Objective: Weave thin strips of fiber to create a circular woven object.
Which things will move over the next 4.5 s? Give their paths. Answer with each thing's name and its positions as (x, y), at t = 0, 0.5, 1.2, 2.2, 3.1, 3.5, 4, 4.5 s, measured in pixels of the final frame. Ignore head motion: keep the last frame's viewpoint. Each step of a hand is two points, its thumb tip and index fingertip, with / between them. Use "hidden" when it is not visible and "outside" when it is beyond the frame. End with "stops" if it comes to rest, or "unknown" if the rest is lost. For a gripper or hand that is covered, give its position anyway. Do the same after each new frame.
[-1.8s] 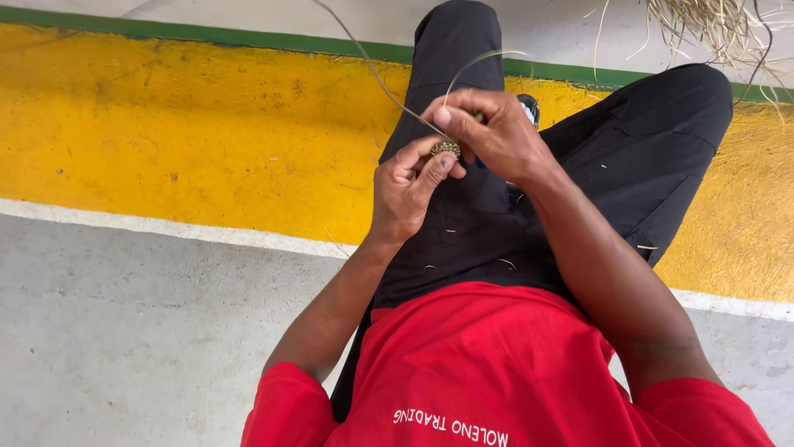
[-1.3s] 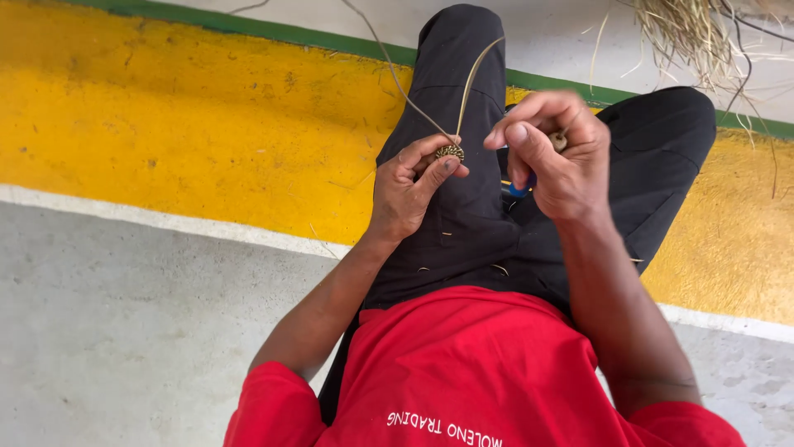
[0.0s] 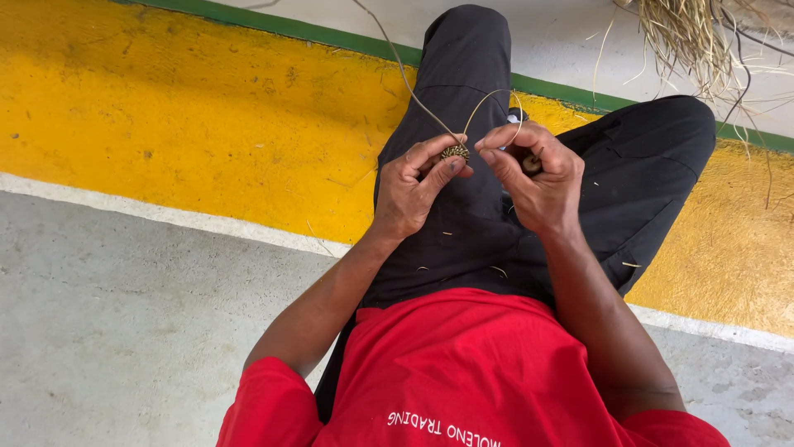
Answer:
small round woven fiber piece with trailing strands: (455, 153) (453, 153) (454, 151) (454, 154) (448, 182) (437, 142) (437, 159) (433, 151)
wooden-handled awl: (531, 163) (525, 167) (522, 169) (514, 172) (493, 157) (485, 151) (476, 157) (467, 163)
left hand: (459, 164)/(461, 140) (460, 163)/(460, 139) (460, 164)/(457, 138) (459, 166)/(459, 137) (446, 187)/(449, 119) (436, 148)/(420, 81) (405, 152)/(383, 148) (417, 153)/(392, 148)
right hand: (485, 151)/(491, 142) (479, 151)/(486, 145) (478, 153)/(483, 146) (468, 158)/(477, 149) (458, 140)/(455, 135) (448, 147)/(447, 134) (443, 164)/(438, 149) (439, 157)/(436, 145)

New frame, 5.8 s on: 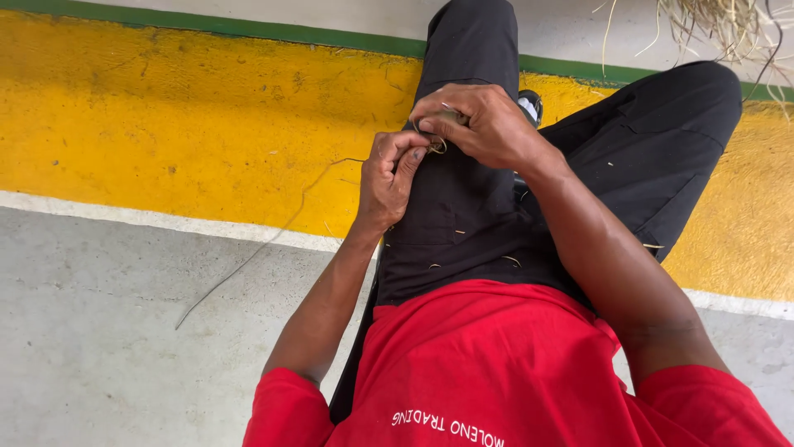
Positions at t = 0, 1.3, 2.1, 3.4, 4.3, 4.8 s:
small round woven fiber piece with trailing strands: (434, 144) (425, 140) (426, 146) (428, 149) (482, 144) (465, 99)
wooden-handled awl: (452, 115) (551, 128) (476, 153) hidden (520, 123) hidden
left hand: (423, 149)/(426, 142) (421, 133)/(422, 123) (420, 142)/(427, 134) (423, 145)/(431, 133) (469, 127)/(481, 120) (456, 89)/(470, 82)
right hand: (424, 124)/(419, 113) (506, 110)/(499, 90) (439, 150)/(439, 144) (442, 161)/(443, 151) (483, 125)/(476, 122) (459, 104)/(461, 92)

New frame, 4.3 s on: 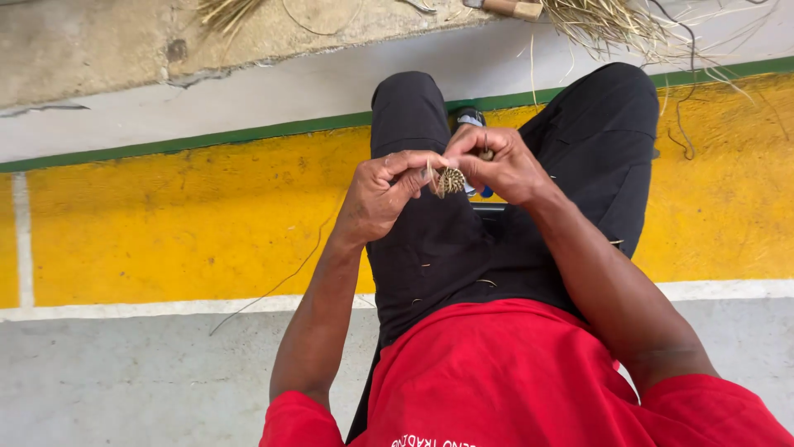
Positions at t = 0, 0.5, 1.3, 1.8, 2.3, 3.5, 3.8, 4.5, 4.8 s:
small round woven fiber piece with trailing strands: (452, 180) (433, 146) (421, 143) (430, 153) (430, 149) (440, 182) (439, 181) (418, 173) (421, 178)
wooden-handled awl: (485, 154) hidden hidden hidden (432, 81) (491, 176) (493, 177) (429, 149) (418, 143)
left hand: (431, 171)/(441, 162) (419, 141)/(431, 132) (409, 143)/(411, 138) (420, 160)/(419, 151) (427, 156)/(428, 150) (433, 174)/(440, 168) (431, 173)/(437, 167) (413, 183)/(420, 172) (417, 181)/(421, 172)
right hand: (452, 164)/(446, 162) (432, 150)/(432, 139) (427, 148)/(426, 138) (438, 147)/(434, 142) (406, 82)/(413, 94) (451, 177)/(451, 167) (454, 175)/(454, 169) (416, 163)/(401, 154) (421, 115)/(424, 112)

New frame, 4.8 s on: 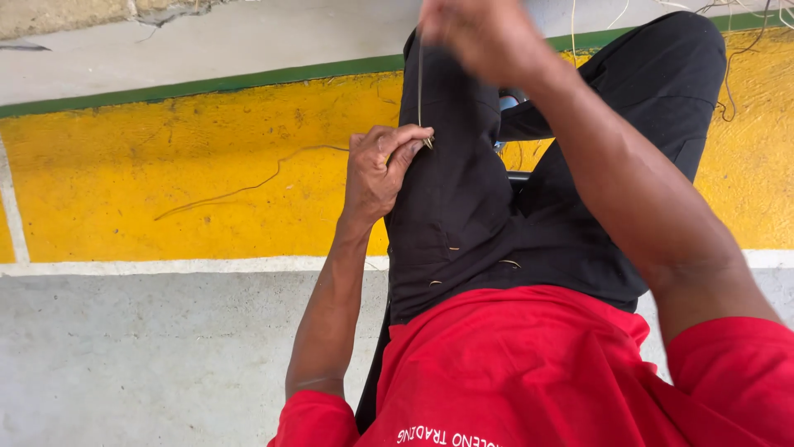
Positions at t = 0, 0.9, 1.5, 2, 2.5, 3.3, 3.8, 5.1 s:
small round woven fiber piece with trailing strands: (428, 140) (428, 139) (429, 144) (439, 141) (435, 143) (446, 151) (436, 144) (439, 143)
wooden-handled awl: (426, 98) (393, 80) (470, 127) (478, 154) (487, 182) (480, 176) (475, 170) (474, 165)
left hand: (423, 144)/(428, 132) (423, 146)/(429, 139) (425, 128)/(420, 107) (441, 145)/(437, 131) (437, 145)/(439, 136) (450, 159)/(449, 146) (446, 148)/(443, 138) (450, 151)/(446, 138)
right hand: (429, 63)/(433, 59) (392, 85)/(400, 81) (438, 145)/(446, 144) (454, 144)/(448, 143) (477, 192)/(463, 151) (469, 184)/(463, 155) (466, 181)/(450, 147) (465, 173)/(453, 147)

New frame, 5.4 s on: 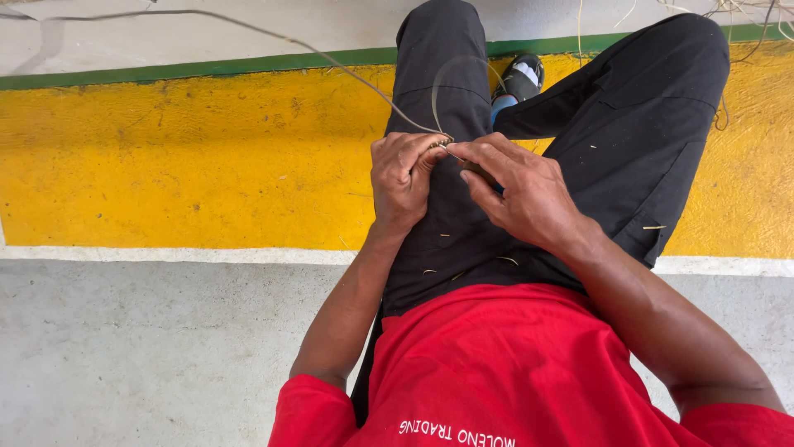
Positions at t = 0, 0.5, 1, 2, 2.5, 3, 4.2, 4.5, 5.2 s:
small round woven fiber piece with trailing strands: (439, 143) (434, 140) (440, 147) (432, 146) (424, 141) (430, 148) (423, 142) (412, 131) (427, 158)
wooden-handled awl: (476, 170) (464, 154) (471, 169) (464, 160) (463, 160) (456, 159) (452, 154) (484, 119) (450, 173)
left hand: (445, 149)/(442, 138) (448, 150)/(442, 137) (448, 153)/(444, 142) (441, 153)/(436, 138) (437, 146)/(433, 136) (439, 152)/(435, 139) (431, 147)/(431, 135) (401, 134)/(419, 126) (413, 163)/(400, 164)
right hand: (467, 176)/(453, 145) (459, 170)/(447, 146) (466, 175)/(451, 148) (455, 173)/(447, 148) (455, 169)/(444, 140) (450, 170)/(441, 147) (442, 168)/(433, 142) (469, 123)/(472, 109) (447, 172)/(437, 156)

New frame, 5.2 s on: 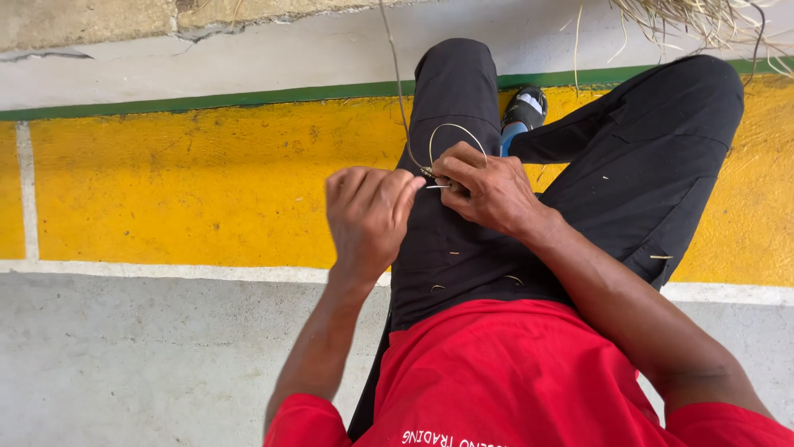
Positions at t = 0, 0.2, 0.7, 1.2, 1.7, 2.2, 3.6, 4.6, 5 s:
small round woven fiber piece with trailing strands: (431, 173) (434, 174) (445, 177) (418, 190) (421, 194) (414, 182) (414, 154) (420, 159) (421, 153)
wooden-handled awl: (452, 187) (454, 194) (475, 176) (460, 163) (461, 167) (457, 163) (448, 153) (430, 132) (459, 111)
left hand: (416, 177)/(405, 178) (424, 172)/(424, 158) (395, 181)/(370, 167) (381, 153)/(351, 164) (400, 150)/(369, 146) (406, 154)/(374, 157) (402, 161)/(405, 154) (412, 159)/(412, 154) (414, 160)/(418, 152)
right hand: (449, 187)/(440, 171) (455, 193)/(448, 181) (451, 182)/(453, 169) (428, 176)/(430, 179) (434, 180)/(433, 181) (423, 173)/(426, 172) (428, 159)/(430, 147) (401, 143)/(411, 140) (423, 122)/(424, 135)

